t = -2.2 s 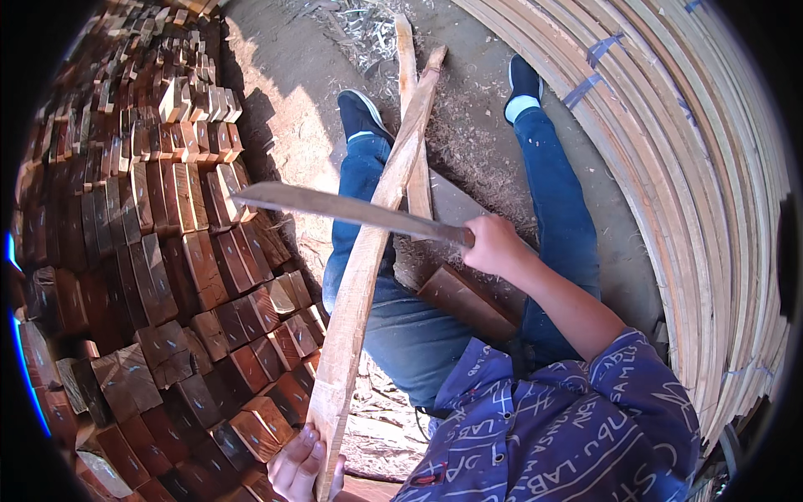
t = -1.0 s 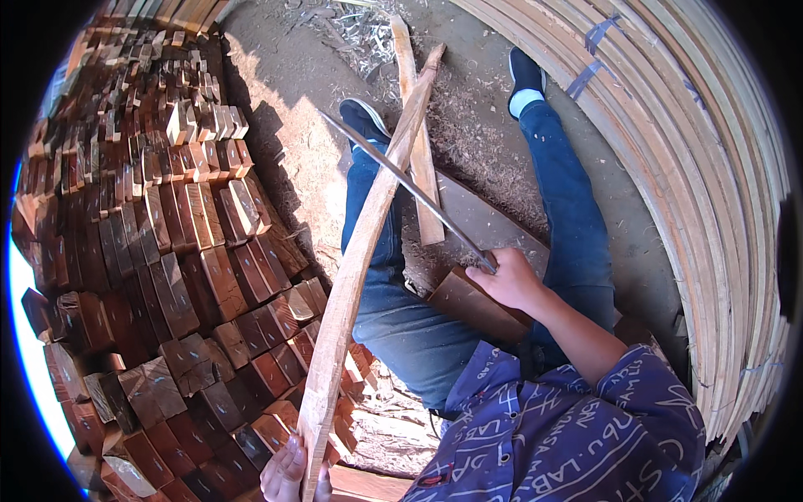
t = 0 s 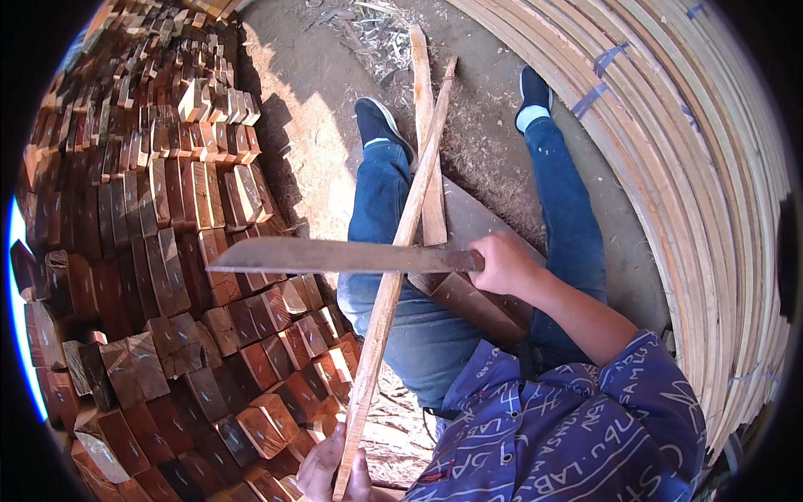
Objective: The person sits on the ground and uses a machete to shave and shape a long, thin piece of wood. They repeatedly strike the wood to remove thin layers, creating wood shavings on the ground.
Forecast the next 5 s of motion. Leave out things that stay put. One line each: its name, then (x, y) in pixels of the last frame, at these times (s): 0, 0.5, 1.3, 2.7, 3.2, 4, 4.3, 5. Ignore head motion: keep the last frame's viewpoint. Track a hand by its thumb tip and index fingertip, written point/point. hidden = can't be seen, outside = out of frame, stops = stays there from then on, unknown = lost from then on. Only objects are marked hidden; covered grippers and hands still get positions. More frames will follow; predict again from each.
machete: (361, 259) (342, 296) (394, 182) (393, 179) (400, 178) (399, 168) (365, 267) (534, 135)
right hand: (476, 269)/(475, 261) (469, 306)/(474, 297) (496, 226)/(496, 218) (496, 210)/(495, 207) (502, 209)/(502, 203) (499, 204)/(496, 199) (484, 254)/(485, 245) (541, 200)/(550, 208)

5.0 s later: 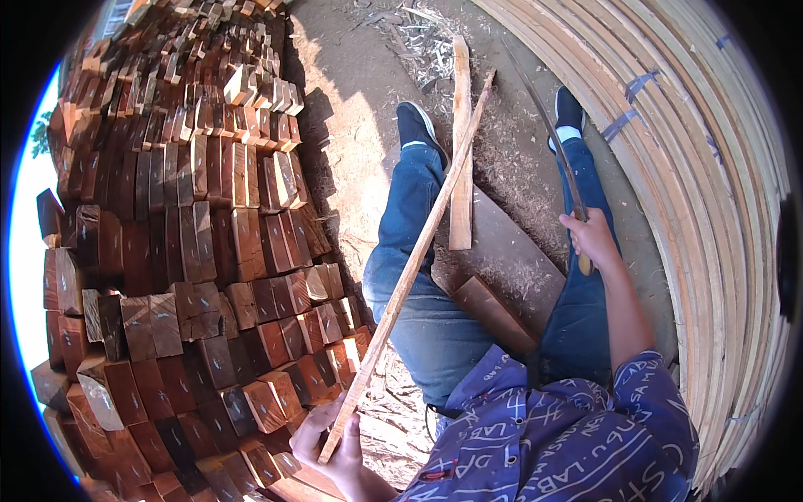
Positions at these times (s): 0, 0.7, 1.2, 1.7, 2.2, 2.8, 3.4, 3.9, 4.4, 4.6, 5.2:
machete: (560, 153) (420, 263) (440, 226) (378, 280) (377, 242) (364, 252) (377, 227) (401, 199) (381, 223) (387, 228) (406, 181)
long tapered piece of wood: (422, 248) (404, 297) (413, 307) (414, 286) (420, 256) (416, 245) (419, 242) (412, 243) (416, 245) (418, 246) (416, 234)
left hand: (353, 413)/(336, 407) (367, 394)/(359, 379) (398, 405)/(388, 389) (370, 405)/(364, 389) (351, 415)/(337, 402) (331, 411)/(318, 401) (327, 411)/(317, 407) (315, 415)/(297, 406) (325, 413)/(313, 403) (331, 410)/(322, 401) (319, 421)/(311, 409)
right hand: (562, 216)/(570, 225) (479, 339)/(499, 332) (507, 285)/(517, 284) (472, 299)/(483, 294) (474, 282)/(479, 277) (469, 284)/(474, 279) (474, 276)/(480, 273) (484, 245)/(487, 242) (477, 255)/(479, 249) (484, 243)/(485, 236) (496, 227)/(500, 226)

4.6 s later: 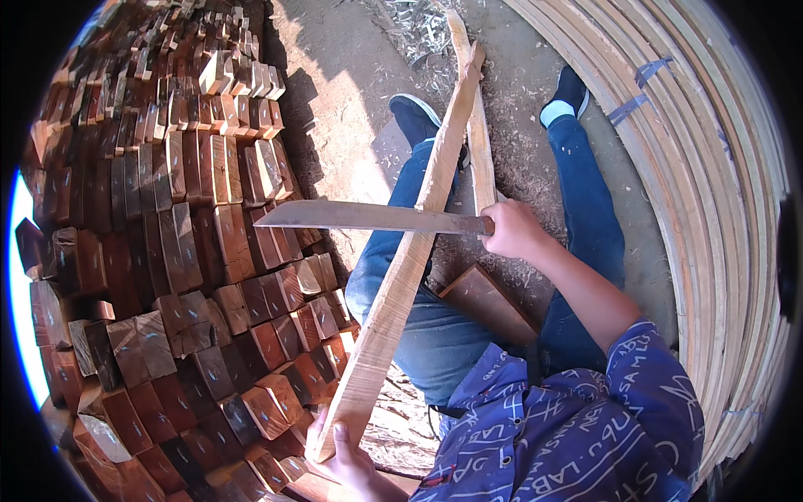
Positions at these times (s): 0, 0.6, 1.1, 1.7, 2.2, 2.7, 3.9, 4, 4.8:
machete: (383, 218) (402, 166) (403, 153) (423, 129) (467, 128) (413, 150) (378, 144) (371, 150) (374, 180)
long tapered piece of wood: (418, 241) (417, 232) (423, 231) (415, 224) (421, 214) (426, 220) (431, 226) (430, 227) (422, 230)
left hand: (336, 423)/(325, 412) (326, 448)/(316, 431) (334, 457)/(315, 434) (321, 446)/(307, 432) (320, 448)/(299, 433) (327, 442)/(317, 431) (335, 443)/(322, 432) (337, 444)/(322, 433) (331, 432)/(341, 420)
right hand: (488, 233)/(489, 226) (501, 216)/(505, 215) (496, 208)/(498, 207) (508, 191)/(509, 192) (505, 219)/(520, 228) (497, 209)/(507, 207) (465, 214)/(475, 218) (464, 214)/(473, 215) (472, 225)/(473, 223)

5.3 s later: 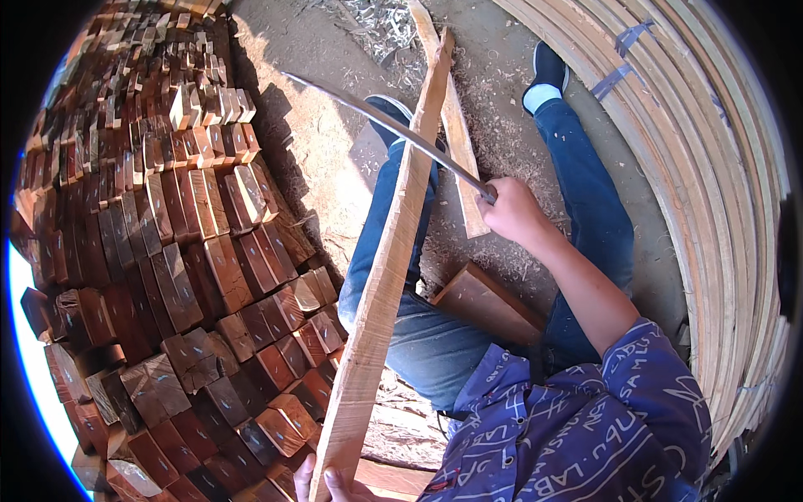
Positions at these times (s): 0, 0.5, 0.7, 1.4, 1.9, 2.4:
machete: (397, 128) (337, 202) (383, 147) (598, 154) (662, 233) (540, 282)
long tapered piece of wood: (397, 246) (395, 260) (399, 245) (379, 343) outside outside
left hand: (330, 472)/(319, 454) (329, 457)/(338, 445) (324, 453)/(306, 441) (346, 465)/(325, 445) outside outside
right hand: (478, 205)/(485, 206) (452, 242)/(454, 237) (472, 213)/(476, 207) (594, 234)/(602, 240) (634, 312)/(640, 317) (553, 372)/(562, 372)

